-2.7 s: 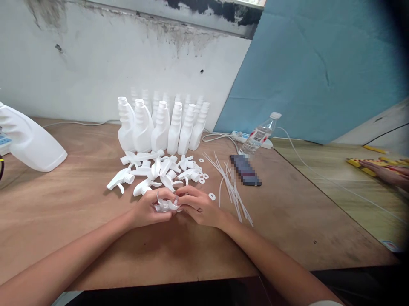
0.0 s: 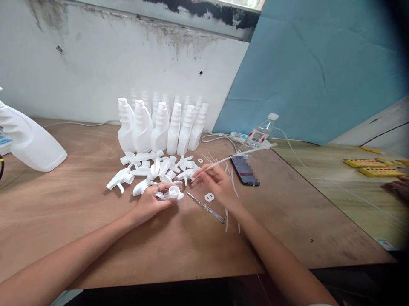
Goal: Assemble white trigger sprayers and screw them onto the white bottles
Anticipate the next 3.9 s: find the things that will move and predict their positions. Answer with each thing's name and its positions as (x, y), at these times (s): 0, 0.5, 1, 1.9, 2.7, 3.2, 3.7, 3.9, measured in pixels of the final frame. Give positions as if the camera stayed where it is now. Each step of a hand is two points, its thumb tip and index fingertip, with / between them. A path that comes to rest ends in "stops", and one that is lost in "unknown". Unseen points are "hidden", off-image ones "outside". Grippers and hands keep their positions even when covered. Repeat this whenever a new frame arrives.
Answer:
white trigger sprayer head: (171, 194) (172, 195) (173, 196) (175, 195) (171, 208) (184, 204) (384, 23) (374, 28)
white plastic bottle: (126, 131) (126, 131) (126, 131) (126, 131) (126, 131) (128, 130) (118, 141) (113, 147)
thin white dip tube: (233, 156) (230, 175) (235, 185) (233, 194) (214, 150) (223, 143) (215, 105) (216, 106)
left hand: (176, 201)/(178, 189) (176, 202)/(179, 193) (177, 202)/(181, 193) (178, 201)/(182, 194) (160, 187)/(168, 176) (132, 115)/(122, 112) unknown
right hand: (203, 173)/(201, 172) (189, 185)/(188, 184) (187, 187)/(183, 189) (184, 190)/(183, 198) (183, 202)/(173, 201) (197, 197)/(188, 192) (325, 72)/(285, 64) (341, 67)/(290, 59)

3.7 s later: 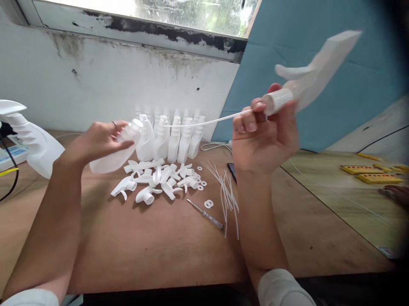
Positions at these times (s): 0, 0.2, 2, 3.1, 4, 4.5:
white trigger sprayer head: (316, 74) (313, 75) (164, 147) (168, 145) stops
white plastic bottle: (124, 151) (120, 156) (161, 193) (168, 188) stops
right hand: (286, 103)/(259, 94) (297, 99)/(263, 90) (171, 160)/(168, 154) (170, 162)/(166, 156) stops

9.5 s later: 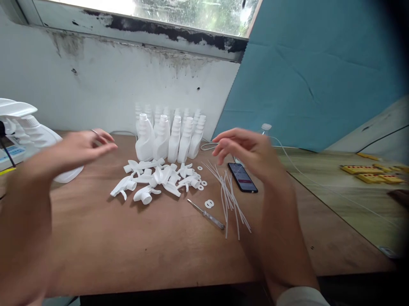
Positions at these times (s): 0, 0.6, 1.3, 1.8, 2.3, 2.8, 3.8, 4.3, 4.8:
white trigger sprayer head: (123, 186) (125, 189) (173, 208) (177, 209) stops
thin white dip tube: hidden hidden hidden hidden hidden hidden hidden (227, 198) (217, 158)
small white ring washer: (209, 202) (207, 196) (203, 179) (173, 202) hidden hidden hidden hidden hidden
left hand: (121, 158)/(116, 151) (130, 193)/(133, 183) (173, 213)/(176, 201) (177, 210)/(179, 200) (174, 212)/(176, 198) (173, 211)/(179, 206) (172, 209)/(176, 201) (172, 208)/(176, 204) (175, 211)/(177, 202)
right hand: (221, 145)/(215, 146) (207, 194)/(208, 196) (203, 183)/(202, 183) (184, 205)/(173, 202) (185, 207)/(176, 205) (183, 208)/(173, 206) (195, 189)/(186, 189) (222, 186)/(225, 187) (205, 178)/(205, 181)

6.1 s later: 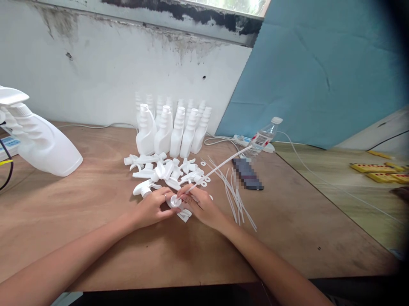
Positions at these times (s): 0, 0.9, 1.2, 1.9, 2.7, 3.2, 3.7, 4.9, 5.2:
white trigger sprayer head: (179, 207) (178, 209) (178, 210) (217, 192) outside (235, 131) (191, 150) (172, 144) (167, 143)
white plastic bottle: (146, 133) (146, 133) (146, 133) (147, 134) (139, 113) (181, 181) (172, 190) (167, 191) (166, 192)
thin white dip tube: (219, 167) (193, 167) (185, 168) (196, 151) (230, 99) hidden hidden hidden hidden
left hand: (178, 210)/(179, 204) (179, 209)/(176, 207) (176, 203)/(178, 190) (144, 125)/(136, 115) (144, 118)/(146, 102) (193, 166)/(185, 150) (175, 172)/(157, 159) (173, 143)/(179, 134) (170, 143)/(176, 137)
right hand: (183, 195)/(180, 199) (176, 197)/(177, 206) (191, 191)/(187, 180) unknown

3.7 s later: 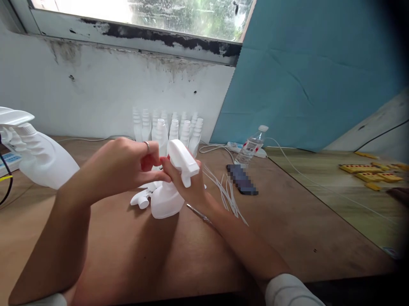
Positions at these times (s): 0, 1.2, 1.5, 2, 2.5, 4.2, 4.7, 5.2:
white trigger sprayer head: (182, 160) (164, 156) (160, 155) (159, 157) (159, 159) (163, 154) (158, 185) (32, 160)
white plastic bottle: (167, 198) (162, 199) (161, 200) (160, 202) (160, 202) (164, 197) (163, 226) (86, 201)
left hand: (168, 181)/(152, 170) (164, 155)/(170, 147) (162, 156)/(168, 150) (159, 158)/(164, 153) (160, 159)/(163, 156) unknown
right hand: (161, 162)/(167, 163) (154, 172)/(158, 167) (155, 171)/(157, 165) (152, 172)/(156, 161) (158, 173)/(156, 173) (152, 185)/(166, 164) (161, 236)/(164, 203) (158, 236)/(155, 211)

